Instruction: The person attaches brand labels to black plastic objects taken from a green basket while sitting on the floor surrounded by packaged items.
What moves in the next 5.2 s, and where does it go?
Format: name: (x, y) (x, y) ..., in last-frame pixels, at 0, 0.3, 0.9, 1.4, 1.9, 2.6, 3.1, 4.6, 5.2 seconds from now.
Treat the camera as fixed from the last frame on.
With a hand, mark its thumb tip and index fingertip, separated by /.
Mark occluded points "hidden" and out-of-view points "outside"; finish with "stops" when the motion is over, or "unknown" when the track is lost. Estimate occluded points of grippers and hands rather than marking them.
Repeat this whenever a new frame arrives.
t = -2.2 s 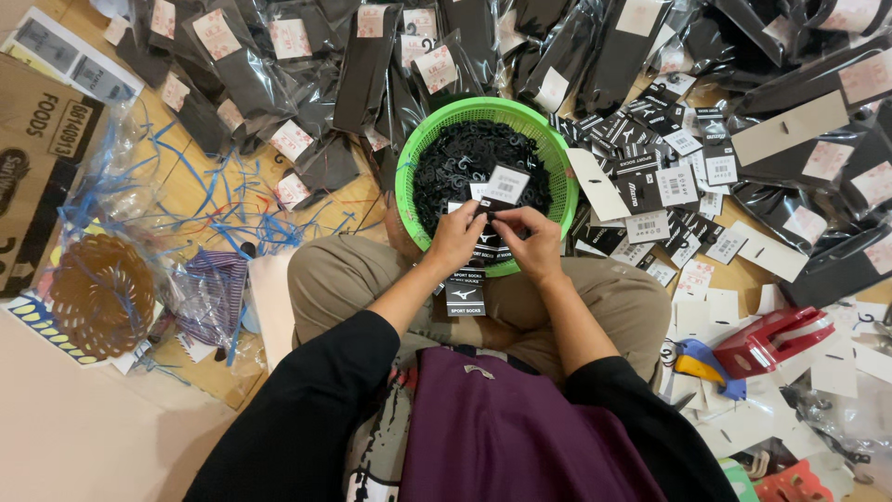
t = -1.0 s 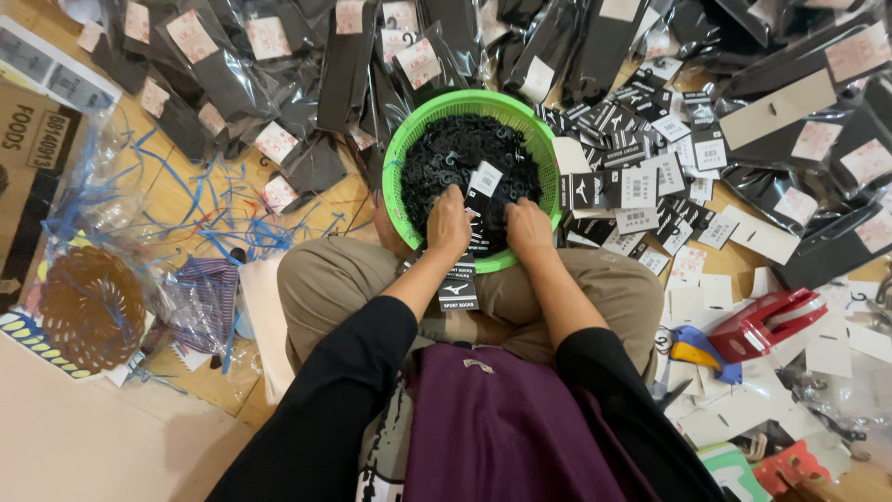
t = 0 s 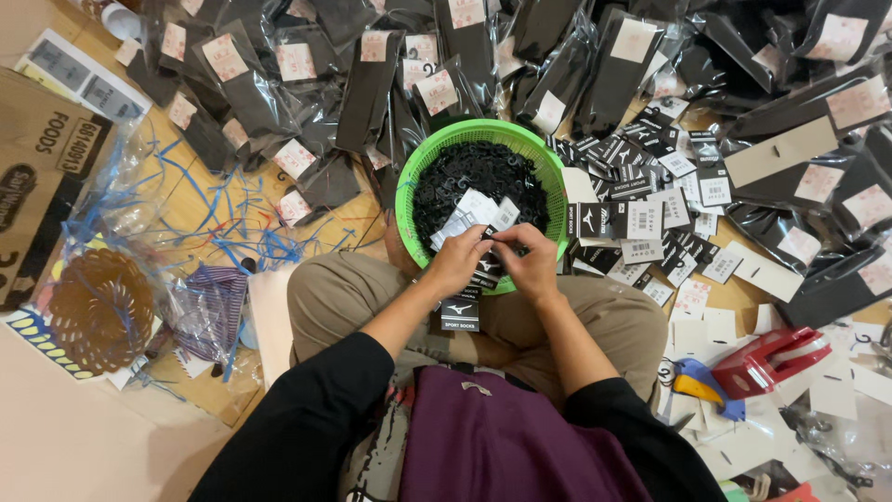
black barcode label: (492, 240) (567, 194) (638, 187) (638, 187) (638, 187) hidden hidden hidden hidden
black barcode label: hidden hidden (468, 220) (484, 243) (500, 226) (624, 195) stops
black barcode label: hidden hidden hidden hidden hidden (463, 266) (484, 244) (592, 137) (592, 137)
left hand: (489, 242)/(493, 234) (493, 216)/(495, 211) (460, 222)/(452, 232) (473, 244)/(477, 243) (487, 224)/(493, 220) (444, 229)/(434, 231) (477, 235)/(475, 246) (461, 243)/(442, 212) (473, 234)/(474, 235)
right hand: (489, 243)/(493, 237) (554, 208)/(562, 204) (509, 240)/(507, 233) (480, 249)/(486, 238) (501, 225)/(505, 223) (517, 241)/(514, 232) (487, 242)/(481, 234) (512, 254)/(510, 253) (494, 239)/(495, 223)

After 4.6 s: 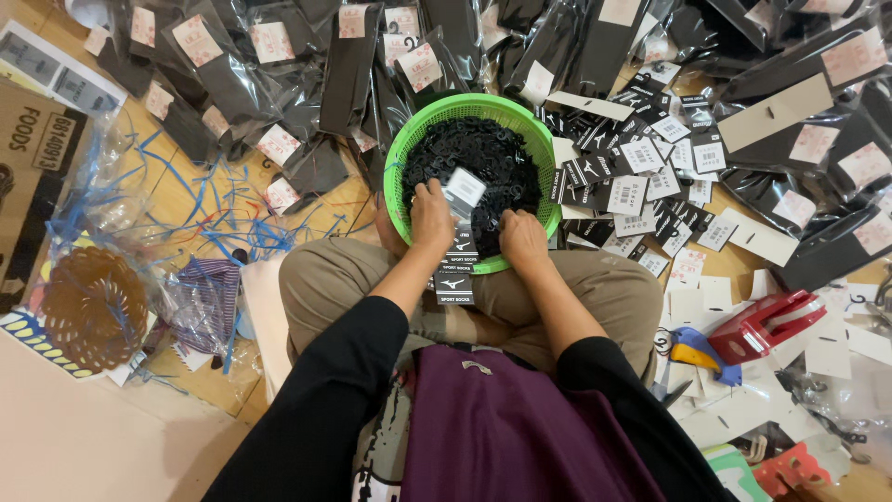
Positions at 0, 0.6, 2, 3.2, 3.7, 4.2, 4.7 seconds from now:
black barcode label: (461, 209) (477, 209) (639, 149) stops
black barcode label: hidden hidden (463, 213) (651, 123) hidden hidden hidden
black barcode label: hidden hidden hidden (461, 218) (463, 207) (468, 217) (487, 221)
left hand: (456, 221)/(436, 189) (467, 210)/(468, 212) (454, 218)/(449, 213) (467, 240)/(440, 203) (449, 209)/(445, 212) (462, 220)/(457, 223) (479, 227)/(479, 226)
right hand: (508, 230)/(506, 228) (489, 214)/(489, 198) (516, 219)/(514, 210) (498, 243)/(496, 223) (512, 208)/(508, 201) (513, 214)/(511, 196) (487, 227)/(490, 216)

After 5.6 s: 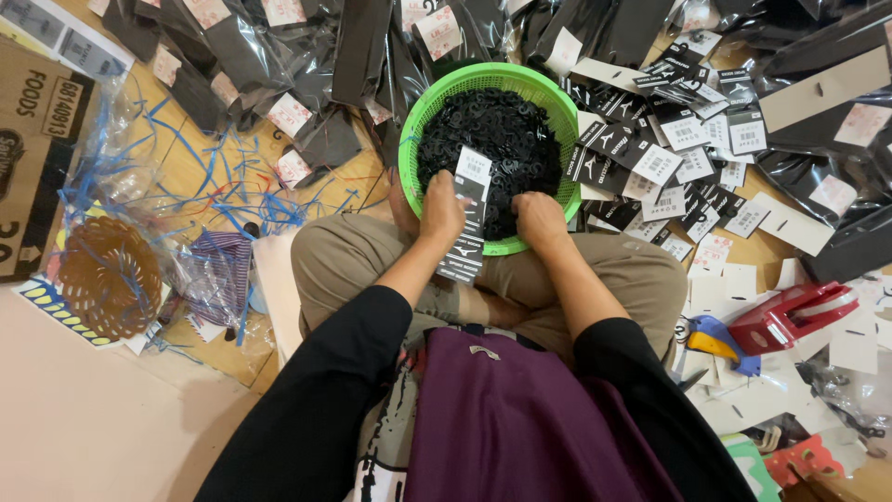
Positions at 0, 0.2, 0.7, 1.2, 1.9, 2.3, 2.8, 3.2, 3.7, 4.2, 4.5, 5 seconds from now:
black barcode label: (470, 197) (469, 181) (493, 202) (573, 153) (664, 144) (664, 144) (664, 144) (664, 144) hidden hidden hidden hidden
black barcode label: hidden hidden hidden hidden (484, 212) (488, 204) (484, 200) (504, 205) (660, 141) (670, 147) stops
black barcode label: hidden hidden hidden hidden hidden hidden hidden hidden (479, 198) (465, 163) (472, 183) (491, 196)
left hand: (468, 202)/(451, 185) (458, 181)/(450, 186) (487, 202)/(487, 198) (496, 183)/(498, 167) (481, 209)/(468, 220) (480, 204)/(477, 206) (485, 201)/(486, 207) (498, 210)/(504, 207) (494, 196)/(470, 191) (455, 172)/(443, 179) (464, 189)/(459, 188) (483, 206)/(483, 198)
right hand: (523, 218)/(517, 214) (525, 197)/(518, 192) (495, 209)/(500, 196) (568, 158)/(571, 160) (529, 192)/(533, 183) (526, 198)/(527, 185) (499, 210)/(495, 192) (504, 204)/(512, 201) (577, 161)/(589, 152) (529, 202)/(531, 196) (524, 202)/(522, 186) (522, 196)/(514, 186)

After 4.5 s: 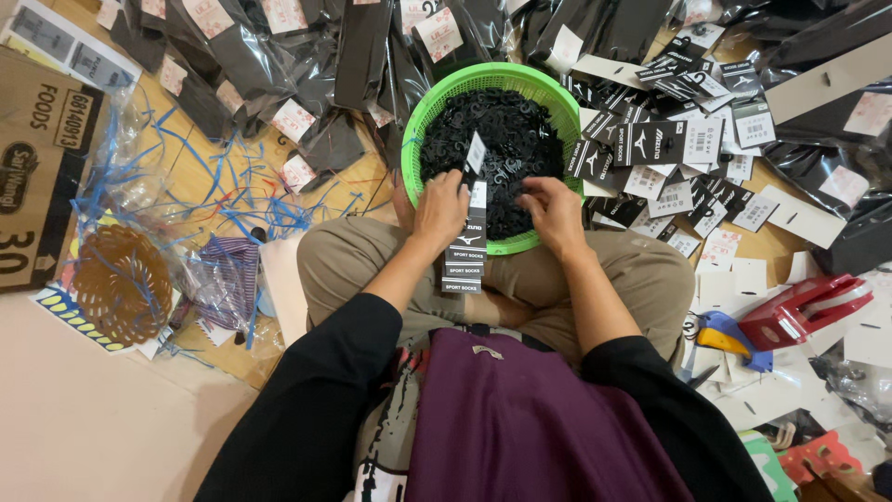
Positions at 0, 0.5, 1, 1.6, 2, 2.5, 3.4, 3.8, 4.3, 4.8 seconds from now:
black barcode label: (474, 181) (493, 193) (505, 198) (636, 155) (626, 180) stops
black barcode label: hidden hidden hidden (481, 209) (486, 198) (498, 198) (613, 130) stops
left hand: (465, 187)/(461, 187) (485, 204)/(485, 196) (498, 213)/(505, 199) (493, 211)/(455, 185) (471, 202)/(460, 200) (486, 197)/(488, 196) (495, 223)/(483, 190) (479, 198)/(473, 196) (476, 204)/(473, 203) (492, 191)/(499, 186)
right hand: (526, 199)/(524, 183) (524, 193)/(516, 183) (506, 204)/(509, 201) (566, 161)/(569, 153) (523, 208)/(523, 202) (499, 206)/(495, 193) (515, 230)/(513, 227) (527, 215)/(518, 212) (502, 203)/(499, 194) (499, 203)/(506, 194)

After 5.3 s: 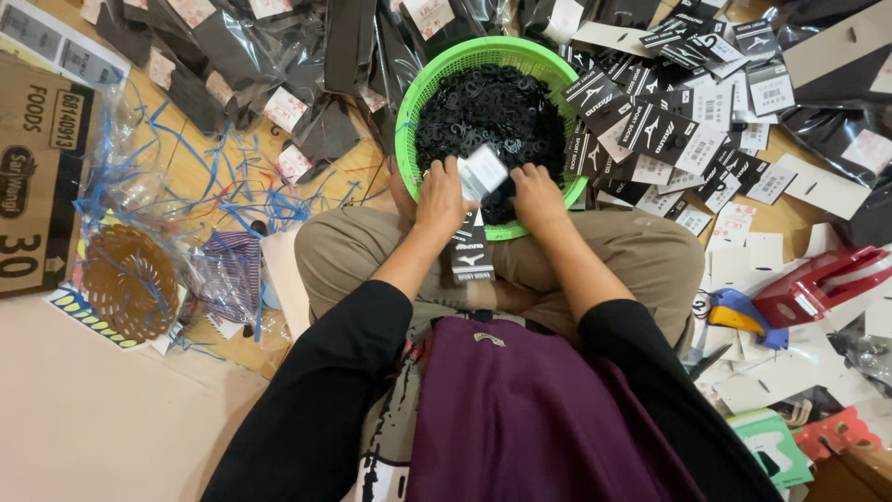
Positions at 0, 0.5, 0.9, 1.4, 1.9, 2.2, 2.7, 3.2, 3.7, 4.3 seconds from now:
black barcode label: (474, 181) (479, 171) (496, 180) (506, 183) (571, 137) (765, 69) stops
black barcode label: hidden hidden hidden hidden hidden (456, 206) (476, 195) (493, 183) (516, 167) (681, 87)
left hand: (475, 207)/(453, 167) (466, 168)/(464, 176) (482, 178)/(486, 183) (489, 175)/(502, 166) (495, 162)/(508, 155) (450, 207)/(442, 187) (473, 194)/(466, 186) (484, 184)/(483, 198) (498, 163)/(507, 171) (474, 173)/(464, 174)
right hand: (514, 200)/(515, 180) (514, 175)/(523, 173) (500, 188)/(501, 172) (501, 189)/(507, 179) (569, 144)/(568, 144) (526, 175)/(524, 171) (528, 190)/(531, 190) (497, 191)/(500, 176) (521, 164)/(522, 167) (535, 183)/(528, 180)

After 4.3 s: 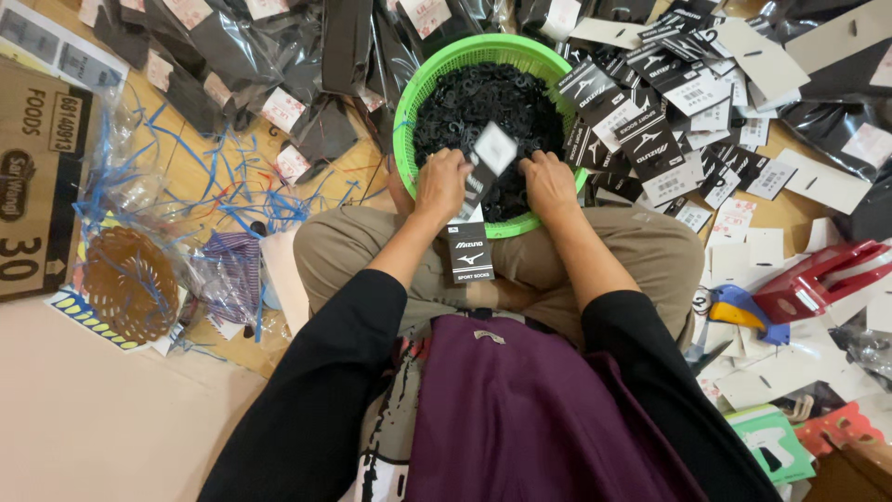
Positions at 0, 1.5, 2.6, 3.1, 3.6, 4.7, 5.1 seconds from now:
black barcode label: (479, 170) (495, 186) (603, 76) (603, 76) (603, 76) hidden hidden
black barcode label: hidden hidden (501, 108) (506, 159) (502, 164) (651, 87) (634, 73)
black barcode label: hidden hidden (482, 227) (482, 227) (482, 227) (477, 208) (492, 193)
left hand: (471, 169)/(461, 170) (487, 180)/(498, 170) (482, 126)/(479, 128) (508, 176)/(515, 167) (492, 168)/(498, 177) (484, 200)/(450, 199) (490, 204)/(481, 202)
right hand: (532, 177)/(526, 175) (496, 185)/(503, 175) (543, 151)/(540, 139) (522, 162)/(524, 150) (516, 163)/(518, 147) (574, 122)/(573, 126) (528, 191)/(523, 188)

